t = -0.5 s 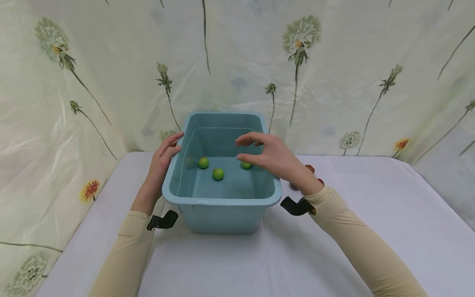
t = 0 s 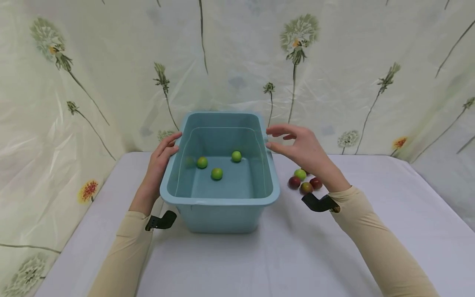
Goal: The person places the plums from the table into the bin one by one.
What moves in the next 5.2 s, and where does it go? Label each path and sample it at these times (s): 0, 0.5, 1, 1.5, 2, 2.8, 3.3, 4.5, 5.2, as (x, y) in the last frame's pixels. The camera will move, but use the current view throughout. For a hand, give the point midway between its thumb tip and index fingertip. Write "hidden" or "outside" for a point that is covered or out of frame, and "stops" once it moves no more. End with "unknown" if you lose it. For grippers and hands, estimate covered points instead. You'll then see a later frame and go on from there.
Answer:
orange-red plum: (306, 171) (306, 171) (306, 171) (306, 171) (306, 171) (307, 169) (307, 169) (295, 164) (290, 146)
right hand: (274, 139) (294, 143) (309, 147) (314, 158) (311, 164) (312, 168) (312, 168) (301, 163) (299, 147)

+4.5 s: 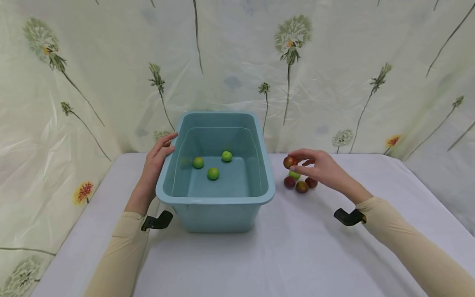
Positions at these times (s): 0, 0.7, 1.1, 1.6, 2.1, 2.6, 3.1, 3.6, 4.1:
orange-red plum: (289, 163) (285, 145) (271, 137) (247, 134) (228, 142) (196, 196) stops
right hand: (296, 162) (293, 146) (281, 137) (258, 133) (237, 143) (234, 154) (244, 145) (265, 140) (285, 145)

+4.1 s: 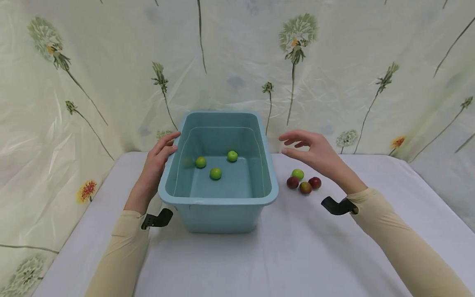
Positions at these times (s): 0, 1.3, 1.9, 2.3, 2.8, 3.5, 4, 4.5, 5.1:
dark red plum: (315, 182) (315, 182) (315, 182) (315, 183) (315, 182) (308, 176) (299, 170) (293, 163) (288, 147)
right hand: (289, 145) (321, 168) (321, 178) (320, 180) (320, 179) (314, 173) (306, 168) (301, 161) (297, 145)

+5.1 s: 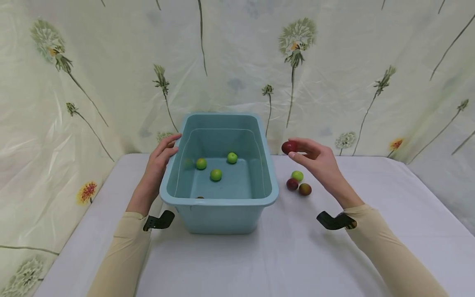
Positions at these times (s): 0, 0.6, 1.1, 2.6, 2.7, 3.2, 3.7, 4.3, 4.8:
dark red plum: (289, 148) (274, 130) (254, 124) (232, 143) (231, 144) (229, 188) stops
right hand: (297, 147) (283, 131) (264, 125) (240, 145) (240, 144) (241, 142) (248, 135) (264, 136) (282, 139)

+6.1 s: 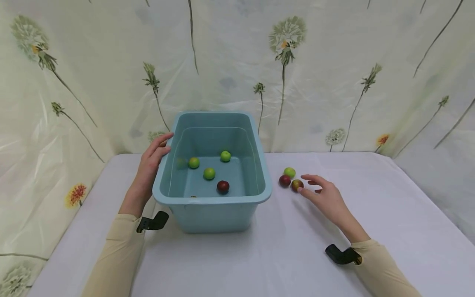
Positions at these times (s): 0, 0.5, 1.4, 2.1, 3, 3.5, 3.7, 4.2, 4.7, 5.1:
red and yellow plum: (297, 186) (297, 186) (297, 185) (291, 176) (283, 154) (276, 141) (271, 136) (256, 130) (238, 128) (223, 131)
right hand: (307, 181) (303, 183) (304, 184) (298, 175) (289, 154) (283, 142) (278, 137) (265, 132) (248, 130) (233, 134)

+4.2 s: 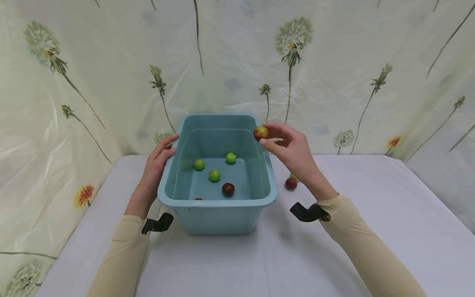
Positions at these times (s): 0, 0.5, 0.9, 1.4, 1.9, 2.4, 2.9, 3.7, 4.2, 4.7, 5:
red and yellow plum: (260, 134) (242, 132) (227, 135) (222, 146) (198, 185) stops
right hand: (271, 134) (253, 132) (238, 136) (232, 148) (233, 148) (240, 142) (258, 140) (294, 142) (302, 155) (302, 165) (302, 170)

